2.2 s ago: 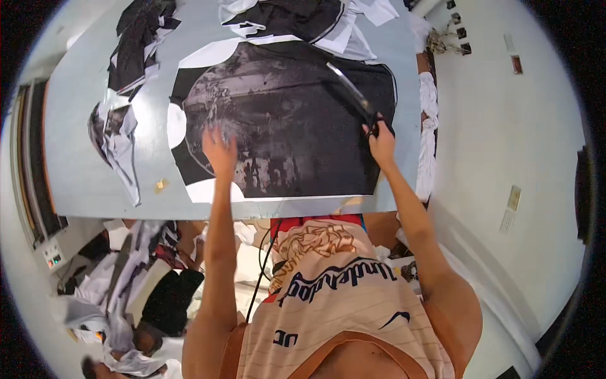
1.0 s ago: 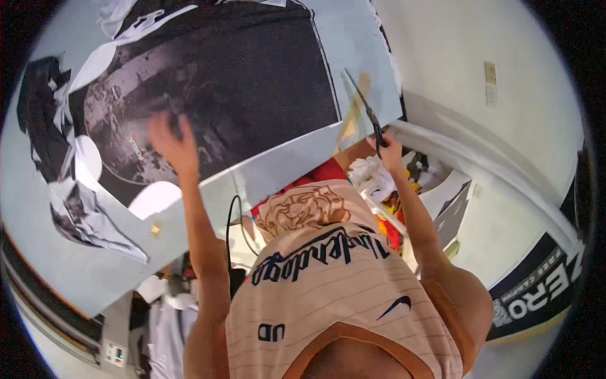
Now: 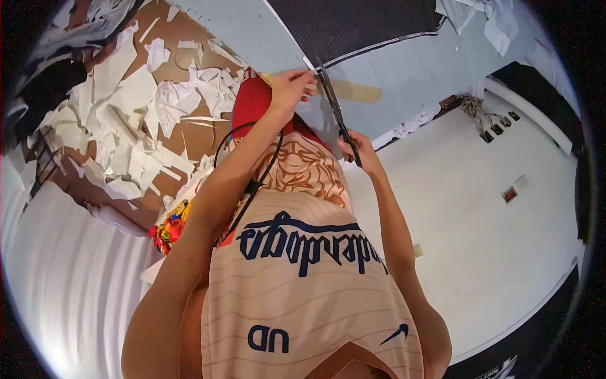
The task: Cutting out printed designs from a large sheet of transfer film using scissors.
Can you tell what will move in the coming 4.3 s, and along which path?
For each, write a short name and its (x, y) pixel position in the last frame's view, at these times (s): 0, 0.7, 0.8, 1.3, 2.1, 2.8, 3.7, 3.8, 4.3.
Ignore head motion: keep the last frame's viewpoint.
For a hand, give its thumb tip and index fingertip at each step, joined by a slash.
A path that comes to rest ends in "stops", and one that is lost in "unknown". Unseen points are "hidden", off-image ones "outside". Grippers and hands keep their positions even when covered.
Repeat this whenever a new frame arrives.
large black-handled scissors: (339, 116) (335, 106) (336, 105) (333, 106) (332, 92) stops
left hand: (312, 73)/(313, 76) (309, 68)/(313, 68) (309, 68)/(312, 68) (308, 66)/(310, 68) (310, 70)/(314, 72) (294, 50)/(291, 48) (300, 34)/(299, 36) stops
right hand: (338, 143)/(341, 144) (336, 138)/(344, 139) (335, 137)/(344, 139) (334, 136)/(345, 143) (334, 120)/(346, 129) (340, 127)/(349, 134) stops

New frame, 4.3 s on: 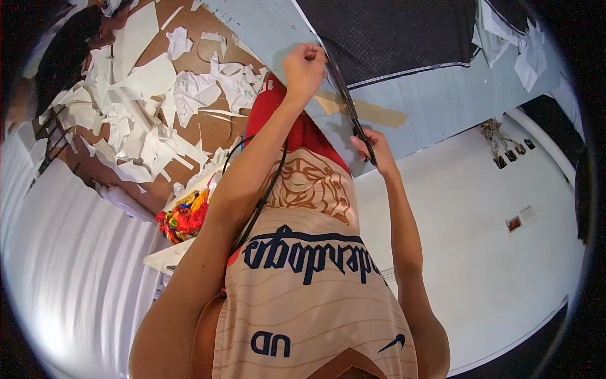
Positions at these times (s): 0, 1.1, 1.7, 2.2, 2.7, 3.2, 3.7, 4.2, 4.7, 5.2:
large black-handled scissors: (349, 102) (352, 100) (352, 99) (351, 97) (352, 95) (350, 86) (354, 78) (356, 78) (356, 65) (361, 53)
left hand: (322, 51)/(321, 52) (325, 48)/(321, 50) (326, 52)/(323, 54) (322, 48)/(320, 49) (323, 48)/(323, 49) (329, 56)/(328, 56) (338, 66)/(338, 67) (344, 74)/(345, 75) (349, 82)/(348, 82) (354, 91)/(356, 90)
right hand: (351, 139)/(358, 146) (351, 133)/(359, 141) (350, 131)/(361, 139) (352, 129)/(360, 138) (348, 124)/(358, 132) (348, 116)/(359, 125) (351, 109)/(361, 121) (353, 110)/(363, 122) (353, 96)/(362, 107) (357, 82)/(367, 97)

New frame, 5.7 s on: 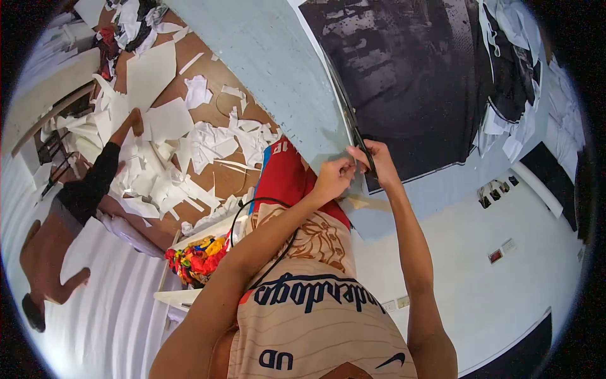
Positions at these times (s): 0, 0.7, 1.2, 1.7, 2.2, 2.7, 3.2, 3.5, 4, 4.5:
large black-handled scissors: (351, 121) (343, 92) (336, 66) (316, 37) (307, 105) (276, 45) (273, 38) (281, 50) (288, 55) (287, 62)
left hand: (352, 169)/(354, 168) (353, 173)/(356, 169) (354, 172)/(356, 173) (348, 167)/(348, 171) (164, 66)/(159, 55) outside outside outside outside outside
right hand: (347, 148)/(357, 159) (338, 120)/(356, 136) (331, 94)/(347, 110) (310, 61)/(331, 78) (289, 131)/(296, 145) (235, 68)/(231, 80) (233, 54)/(232, 67) (244, 71)/(245, 85) (256, 83)/(259, 97) (253, 94)/(261, 108)

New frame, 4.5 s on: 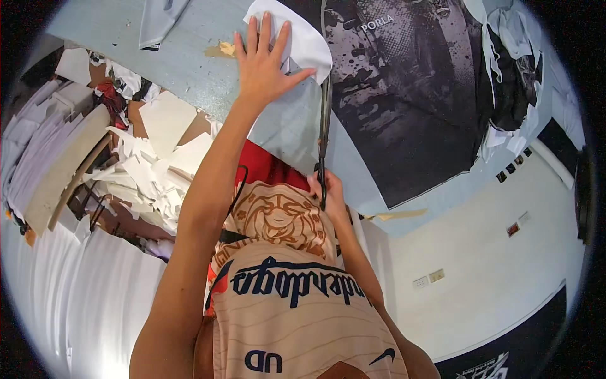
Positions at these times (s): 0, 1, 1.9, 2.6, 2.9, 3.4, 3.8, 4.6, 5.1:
large black-handled scissors: (324, 140) (352, 114) (358, 87) (350, 62) (348, 54) (333, 46) (417, 163) (420, 215) (375, 142)
white curved offcut with long thin strip: (294, 40) (291, 43) (285, 38) (287, 36) (288, 36) (247, 64) (219, 88) hidden hidden
right hand: (307, 175)/(314, 181) (345, 148)/(355, 156) (362, 122)/(377, 129) (353, 88)/(373, 97) (347, 79)/(369, 89) (334, 73)/(357, 82) (389, 165)/(389, 170) (403, 209)/(398, 212) (346, 144)/(348, 151)

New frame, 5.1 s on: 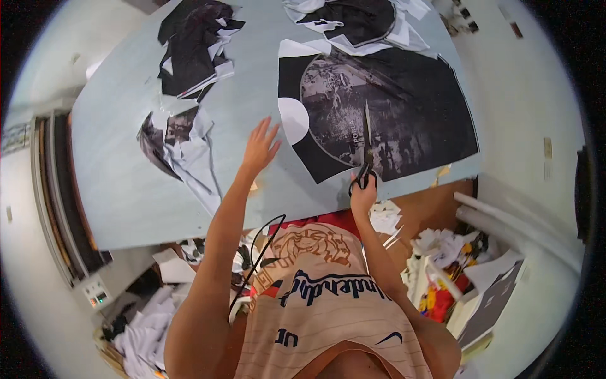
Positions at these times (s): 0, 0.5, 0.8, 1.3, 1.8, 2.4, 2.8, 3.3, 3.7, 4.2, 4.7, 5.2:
large black-handled scissors: (368, 152) (368, 146) (380, 177) (376, 176) (365, 148) (381, 165) (319, 226) (307, 196) (310, 194) (313, 201) (314, 202) (328, 197)
white semicircular offcut: (294, 119) (294, 119) (294, 119) (294, 119) (294, 119) (294, 119) (294, 119) (294, 119) (294, 119) (294, 119) (319, 147) (319, 147)
left hand: (282, 143)/(281, 125) (310, 153)/(310, 129) (314, 177)/(311, 152) (235, 263)/(242, 259) (242, 275)/(244, 265) (253, 180)/(265, 160) (304, 156)/(304, 141) (313, 172)/(322, 160) (312, 171)/(321, 159) (313, 171)/(322, 157) (324, 167)/(317, 145) (323, 169)/(316, 145)
right hand: (356, 174)/(365, 176) (359, 168)/(370, 168) (367, 199)/(376, 199) (365, 203)/(371, 210) (354, 170)/(362, 174) (368, 189)/(373, 194) (306, 247)/(306, 257) (286, 208)/(283, 216) (289, 207)/(285, 215) (293, 216)/(292, 227) (297, 219)/(295, 227) (315, 215)/(315, 227)

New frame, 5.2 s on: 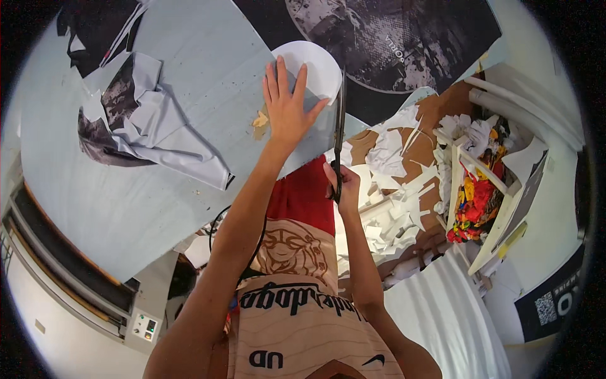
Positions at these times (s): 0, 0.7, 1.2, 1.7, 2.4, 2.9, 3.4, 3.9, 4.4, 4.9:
large black-handled scissors: (339, 135) (354, 133) (361, 122) (369, 111) (381, 96) (383, 82) (389, 57) (381, 31) (358, 28) (372, 72)
white semicircular offcut: (310, 69) (341, 62) (325, 56) (305, 57) (279, 51) (267, 49) (260, 56) (258, 60) (256, 63) (255, 87)
right hand: (326, 165)/(328, 179) (351, 168)/(360, 179) (363, 159)/(372, 165) (376, 145)/(381, 148) (397, 130)/(408, 130) (405, 118)/(414, 114) (419, 86)/(424, 78) (411, 47)/(418, 33) (398, 37)/(403, 16) (416, 98)/(425, 85)

